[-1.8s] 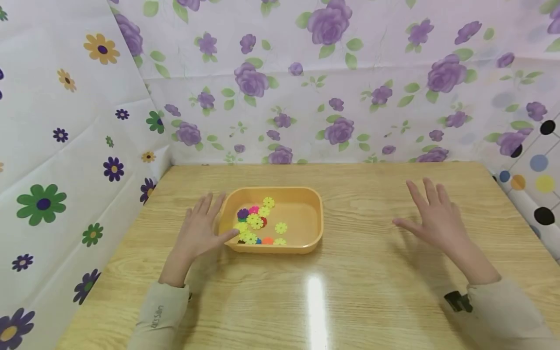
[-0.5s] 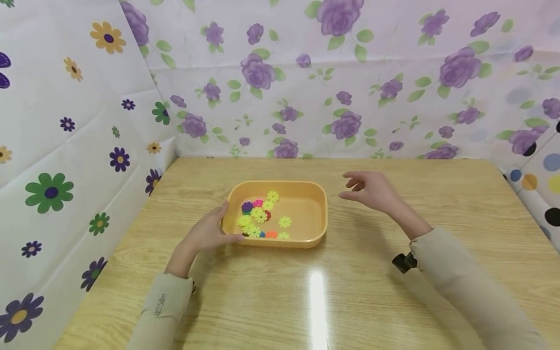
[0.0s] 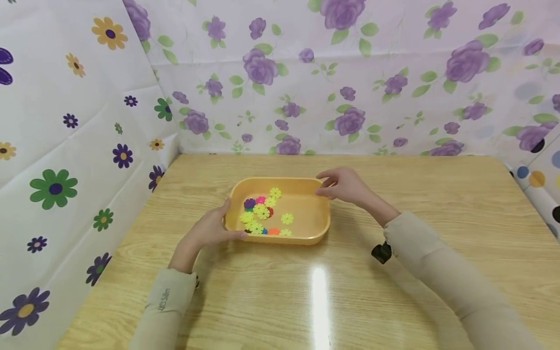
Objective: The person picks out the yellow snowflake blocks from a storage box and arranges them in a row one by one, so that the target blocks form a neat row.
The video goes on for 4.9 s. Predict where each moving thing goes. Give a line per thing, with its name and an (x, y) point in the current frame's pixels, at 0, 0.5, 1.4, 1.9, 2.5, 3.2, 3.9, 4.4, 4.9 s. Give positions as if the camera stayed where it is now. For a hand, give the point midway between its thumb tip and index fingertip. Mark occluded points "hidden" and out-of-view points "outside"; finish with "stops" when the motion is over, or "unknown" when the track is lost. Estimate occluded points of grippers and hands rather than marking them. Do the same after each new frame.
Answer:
yellow snowflake block: (287, 219) (287, 219) (287, 219) (287, 218) (290, 214) (282, 214) (304, 207) (327, 194) (343, 185)
right hand: (311, 185) (295, 197) (286, 217) (285, 217) (289, 215) (283, 209) (303, 202) (326, 190) (342, 181)

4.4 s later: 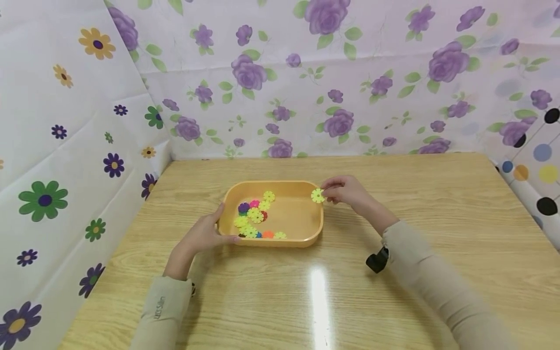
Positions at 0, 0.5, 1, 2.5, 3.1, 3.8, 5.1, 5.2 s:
yellow snowflake block: (318, 195) (334, 185) (341, 184) hidden (345, 187) stops
right hand: (317, 191) (333, 182) (340, 182) (321, 189) (289, 202) (273, 229) stops

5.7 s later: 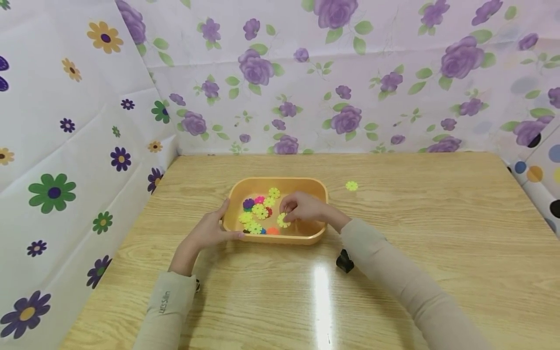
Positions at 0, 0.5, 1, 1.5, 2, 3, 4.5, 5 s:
yellow snowflake block: (283, 221) (293, 213) (309, 203) (337, 187) (362, 184) hidden (365, 186) (365, 186)
right hand: (280, 217) (289, 210) (305, 200) (335, 184) (359, 181) (331, 178) (260, 208) (255, 223)

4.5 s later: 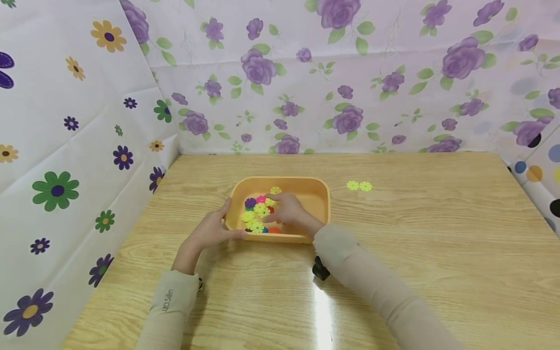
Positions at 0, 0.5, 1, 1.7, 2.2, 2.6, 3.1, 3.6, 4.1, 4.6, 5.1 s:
yellow snowflake block: (263, 211) hidden hidden (259, 217) (259, 211) (260, 207) (277, 199) (300, 196) (329, 184) (352, 179) (369, 178)
right hand: (262, 207) (257, 222) (257, 226) (256, 219) (255, 211) (257, 209) (273, 202) (295, 197) (323, 185) (345, 180) (363, 179)

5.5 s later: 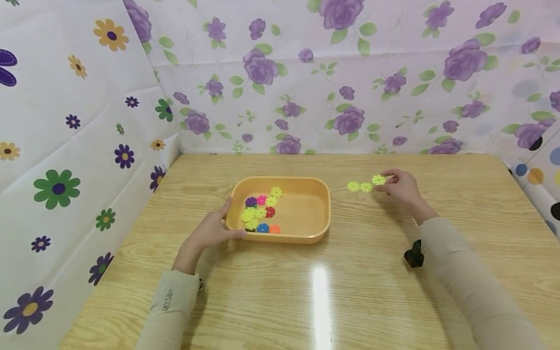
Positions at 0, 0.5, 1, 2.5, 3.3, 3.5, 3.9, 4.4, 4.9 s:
right hand: (371, 181) (376, 185) (375, 186) (287, 190) (254, 209) (248, 214) (249, 218) (250, 218) (245, 215)

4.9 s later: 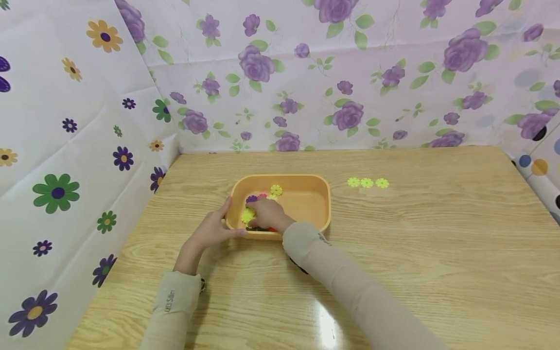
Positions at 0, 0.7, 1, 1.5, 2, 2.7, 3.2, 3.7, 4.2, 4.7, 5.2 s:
yellow snowflake block: (248, 214) (250, 214) (251, 213) (254, 212) (264, 210) (284, 212) (305, 212) (325, 213) (345, 210) (367, 200) (391, 188)
right hand: (245, 214) (247, 216) (248, 215) (252, 214) (262, 213) (281, 215) (300, 215) (319, 214) (337, 211) (360, 201) (383, 190)

